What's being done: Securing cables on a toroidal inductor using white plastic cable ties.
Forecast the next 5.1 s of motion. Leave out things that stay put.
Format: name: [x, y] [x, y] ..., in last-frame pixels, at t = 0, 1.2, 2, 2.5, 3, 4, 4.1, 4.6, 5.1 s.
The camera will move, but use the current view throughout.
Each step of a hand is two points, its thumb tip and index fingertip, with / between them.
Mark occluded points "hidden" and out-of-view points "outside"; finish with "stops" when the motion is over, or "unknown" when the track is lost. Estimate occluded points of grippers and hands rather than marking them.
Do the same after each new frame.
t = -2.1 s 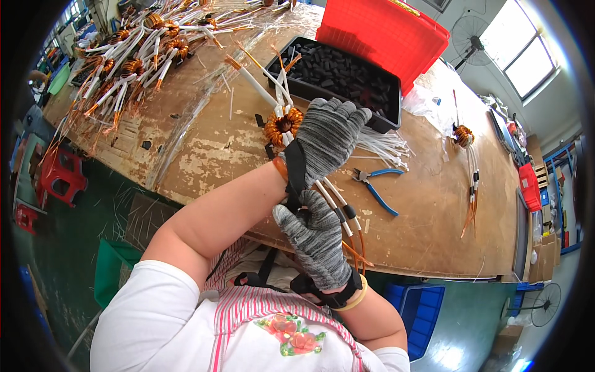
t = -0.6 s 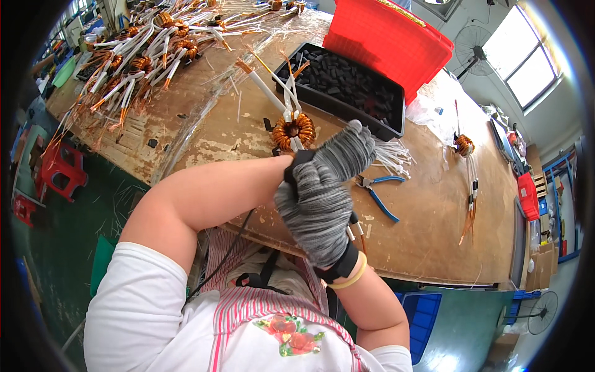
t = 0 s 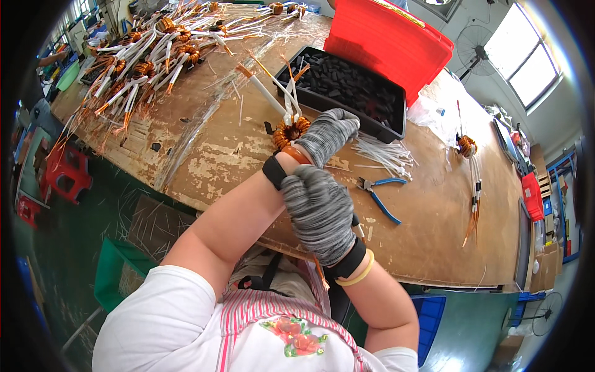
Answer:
left hand: [357, 124]/[356, 126] [340, 107]/[345, 103] [349, 147]/[349, 141] [354, 164]/[356, 156] [349, 159]/[353, 160] [346, 159]/[349, 149] [346, 158]/[350, 148] [345, 160]/[347, 154] [337, 173]/[339, 168]
right hand: [282, 195]/[286, 187] [279, 220]/[292, 202] [278, 229]/[289, 206] [293, 208]/[295, 189] [303, 203]/[309, 196] [284, 213]/[299, 194] [286, 210]/[299, 194] [292, 216]/[289, 208] [288, 189]/[292, 186]

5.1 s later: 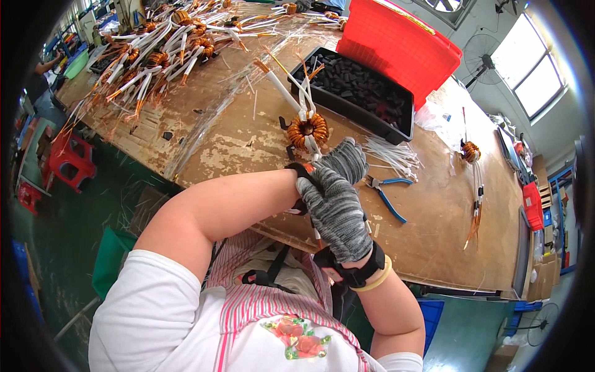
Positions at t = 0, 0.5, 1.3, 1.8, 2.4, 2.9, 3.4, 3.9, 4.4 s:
left hand: [347, 170]/[349, 166] [342, 188]/[343, 179] [337, 204]/[336, 193] [327, 278]/[326, 267] [305, 308]/[305, 297] [383, 156]/[391, 152] [385, 171]/[384, 164] [389, 159]/[393, 161] [373, 141]/[380, 139]
right hand: [303, 182]/[306, 179] [310, 169]/[305, 182] [330, 156]/[301, 151] [308, 184]/[293, 199] [297, 241]/[284, 228] [300, 246]/[282, 201] [281, 241]/[298, 201] [284, 232]/[310, 201] [288, 235]/[312, 193]

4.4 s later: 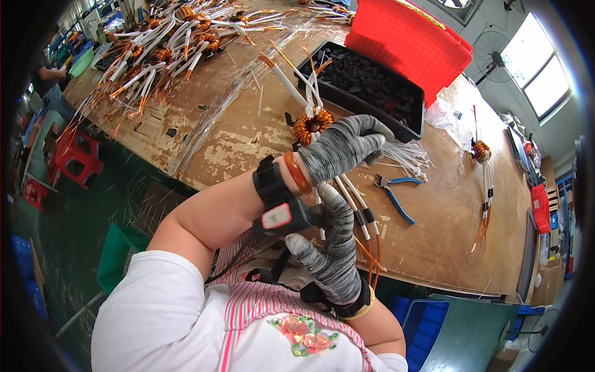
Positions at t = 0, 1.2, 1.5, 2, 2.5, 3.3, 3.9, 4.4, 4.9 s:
copper toroidal inductor with white sleeved leads: [312, 127] [330, 133] [316, 130] [318, 130] [308, 132] stops
left hand: [381, 139]/[388, 137] [324, 112]/[335, 111] [316, 206]/[325, 199] [304, 184]/[309, 187] [309, 198]/[311, 204] [307, 211]/[307, 208] [318, 212]/[318, 208] [325, 212]/[323, 219] [323, 220]/[318, 225]
right hand: [290, 238]/[316, 194] [383, 217]/[361, 212] [427, 229]/[422, 221] [372, 249]/[371, 240] [372, 244]/[369, 237] [356, 233]/[352, 222] [334, 223]/[339, 222] [342, 249]/[344, 242] [327, 252]/[323, 250]

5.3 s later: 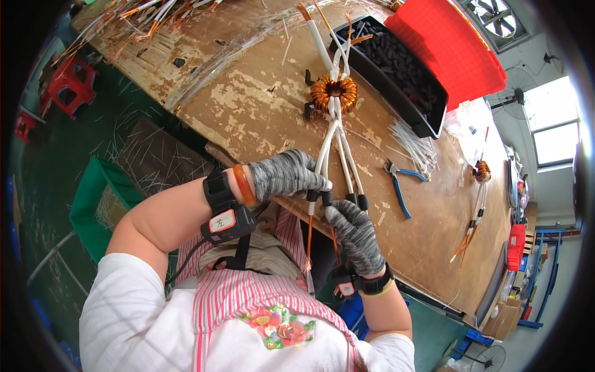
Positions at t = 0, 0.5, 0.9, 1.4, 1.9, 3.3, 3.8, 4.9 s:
bunch of white cable ties: hidden hidden hidden [407, 140] [438, 137] [445, 199] [405, 214] [360, 199]
left hand: [328, 188]/[319, 191] [318, 191]/[319, 176] [299, 153]/[295, 141] [293, 132]/[299, 127] [293, 134]/[298, 127] [292, 135]/[298, 128] [328, 235]/[323, 221] [293, 201]/[300, 184]
right hand: [329, 214]/[325, 213] [329, 208]/[325, 208] [413, 192]/[412, 188] [411, 161]/[415, 144] [435, 148]/[436, 150] [440, 194]/[447, 185] [403, 217]/[404, 201] [344, 206]/[339, 200]

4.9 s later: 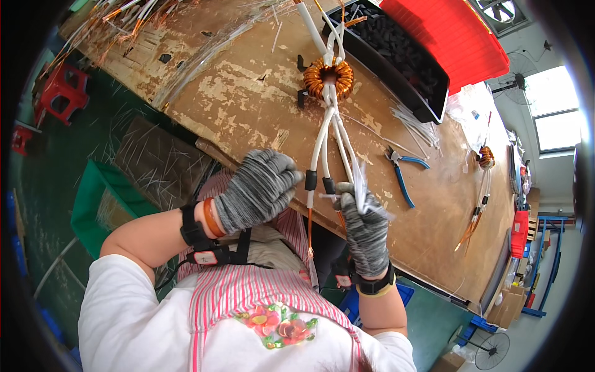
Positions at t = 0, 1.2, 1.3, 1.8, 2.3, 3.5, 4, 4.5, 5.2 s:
copper toroidal inductor with white sleeved leads: [328, 83] [328, 83] [328, 83] [328, 83] [329, 84] [324, 82] [321, 89] [318, 93] [318, 93]
bunch of white cable ties: [361, 191] [333, 186] [333, 186] [334, 187] [352, 194] [353, 225] [332, 205] [383, 205] [399, 208]
single white cable tie: [326, 195] [305, 195] [305, 195] [307, 195] [306, 194] [281, 211] [281, 211] hidden hidden
left hand: [290, 195]/[297, 177] [297, 204]/[299, 190] [297, 204]/[299, 191] [302, 206]/[305, 190] [298, 207]/[300, 193] [277, 157]/[289, 153] [308, 184]/[301, 187] [322, 228]/[318, 204] [319, 219]/[320, 206]
right hand: [344, 198]/[339, 192] [322, 199]/[325, 193] [322, 200]/[326, 192] [315, 202]/[319, 193] [318, 200]/[317, 189] [337, 212]/[347, 191] [319, 221]/[319, 217] [388, 185]/[360, 172] [381, 195]/[359, 195]

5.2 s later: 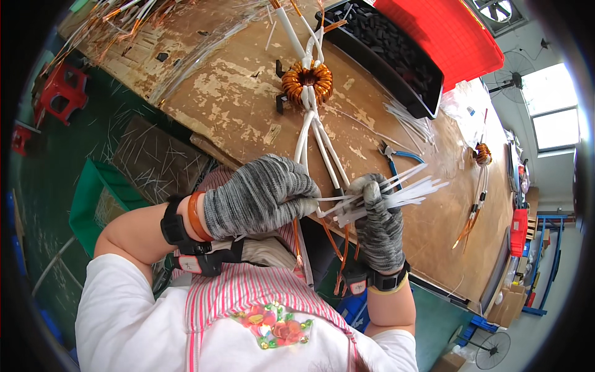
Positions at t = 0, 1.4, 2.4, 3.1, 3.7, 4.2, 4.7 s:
bunch of white cable ties: [390, 198] [379, 197] [331, 204] [331, 218] [324, 211] [345, 170] [364, 166]
single white cable tie: [337, 198] [325, 200] [313, 209] [312, 223] [316, 242] [323, 236] [323, 236]
left hand: [309, 210]/[310, 197] [298, 212]/[299, 204] [303, 217]/[307, 204] [299, 246]/[301, 235] [302, 241]/[307, 236] [290, 154]/[293, 163] [289, 195]/[281, 197]
right hand: [372, 185]/[349, 187] [349, 203]/[343, 188] [321, 214]/[323, 203] [322, 217]/[317, 201] [314, 222]/[314, 203] [324, 184]/[320, 182] [343, 182]/[337, 181]

